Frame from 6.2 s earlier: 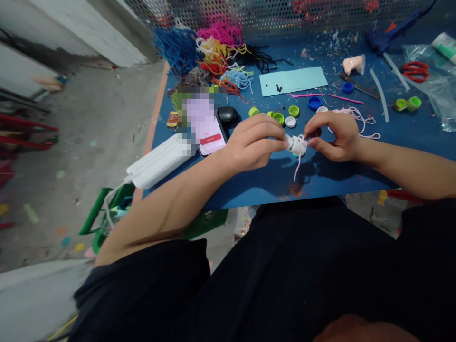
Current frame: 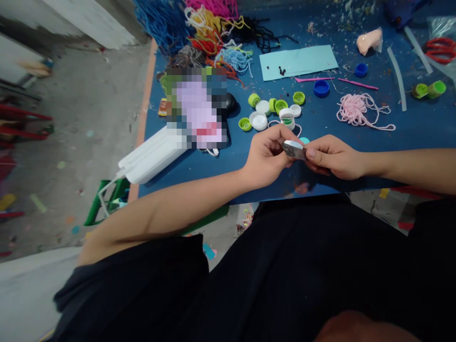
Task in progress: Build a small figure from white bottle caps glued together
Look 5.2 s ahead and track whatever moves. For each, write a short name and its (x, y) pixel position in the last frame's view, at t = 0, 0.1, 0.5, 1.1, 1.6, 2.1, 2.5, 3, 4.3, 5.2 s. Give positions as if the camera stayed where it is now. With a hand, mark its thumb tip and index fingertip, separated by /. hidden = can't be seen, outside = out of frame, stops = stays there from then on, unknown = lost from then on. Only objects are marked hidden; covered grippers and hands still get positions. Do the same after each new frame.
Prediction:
dark metal knife blade: (300, 153) (298, 152) (295, 151) (294, 151) (297, 157) (298, 153) (297, 153) (299, 150) (316, 137) (324, 130)
left hand: (310, 165)/(296, 151) (309, 160)/(299, 153) (296, 153)/(289, 147) (294, 144)/(292, 155) (287, 150)/(292, 157) (296, 146)/(296, 160) (300, 144)/(302, 148) (298, 141)/(299, 151) (305, 144)/(296, 157) (308, 140)/(297, 155)
right hand: (303, 155)/(319, 171) (303, 155)/(319, 172) (300, 153)/(315, 169) (299, 155)/(314, 170) (302, 159)/(319, 174) (302, 152)/(317, 172) (302, 162)/(314, 174) (305, 152)/(318, 170) (302, 157)/(306, 150) (314, 140)/(325, 144)

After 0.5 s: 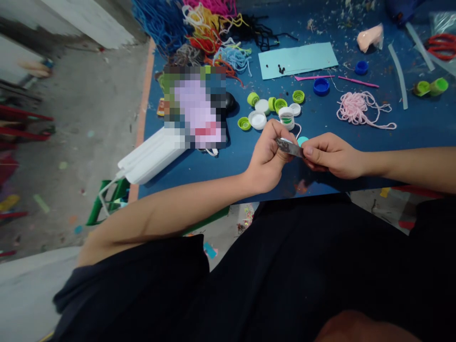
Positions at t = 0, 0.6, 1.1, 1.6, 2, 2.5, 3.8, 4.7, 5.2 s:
white bottle cap: (288, 143) (289, 143) (290, 146) (293, 146) (293, 144) (294, 142) (298, 148) (297, 145) (296, 143)
dark metal knife blade: (295, 150) (293, 151) (296, 157) (297, 153) (297, 153) (299, 149) (316, 136) (324, 129) (302, 155)
left hand: (296, 152)/(289, 146) (293, 143)/(292, 155) (287, 149)/(292, 157) (295, 145)/(296, 160) (299, 143)/(302, 147) (298, 140)/(299, 150) (305, 143)/(296, 157) (308, 140)/(297, 155) (305, 144)/(298, 154)
right hand: (300, 152)/(315, 169) (298, 155)/(314, 170) (302, 159)/(319, 173) (302, 151)/(317, 171) (302, 162)/(314, 173) (304, 152)/(318, 170) (302, 156)/(306, 150) (314, 140)/(326, 143) (310, 153)/(324, 164)

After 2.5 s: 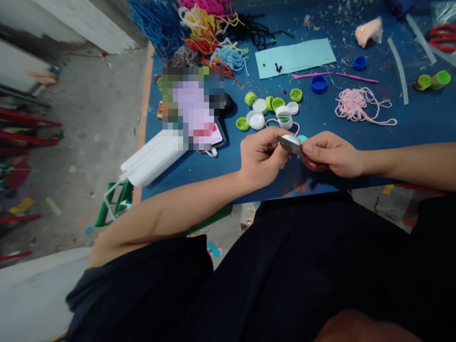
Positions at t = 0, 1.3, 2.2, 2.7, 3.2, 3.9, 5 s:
white bottle cap: (291, 141) (295, 146) (295, 144) (293, 142) (295, 147) (300, 163) (301, 155)
dark metal knife blade: (296, 148) (313, 134) (322, 127) (299, 154) (297, 154) hidden (302, 174)
left hand: (294, 139)/(296, 149) (302, 142)/(294, 156) (304, 138)/(296, 154) (302, 142)/(296, 153) (304, 151)/(298, 156) (306, 159)/(300, 169) (308, 156)/(297, 164)
right hand: (300, 151)/(316, 168) (299, 155)/(304, 148) (312, 138)/(324, 142) (306, 151)/(322, 162) (302, 153)/(322, 166) (321, 106)/(329, 128) (309, 157)/(314, 158)

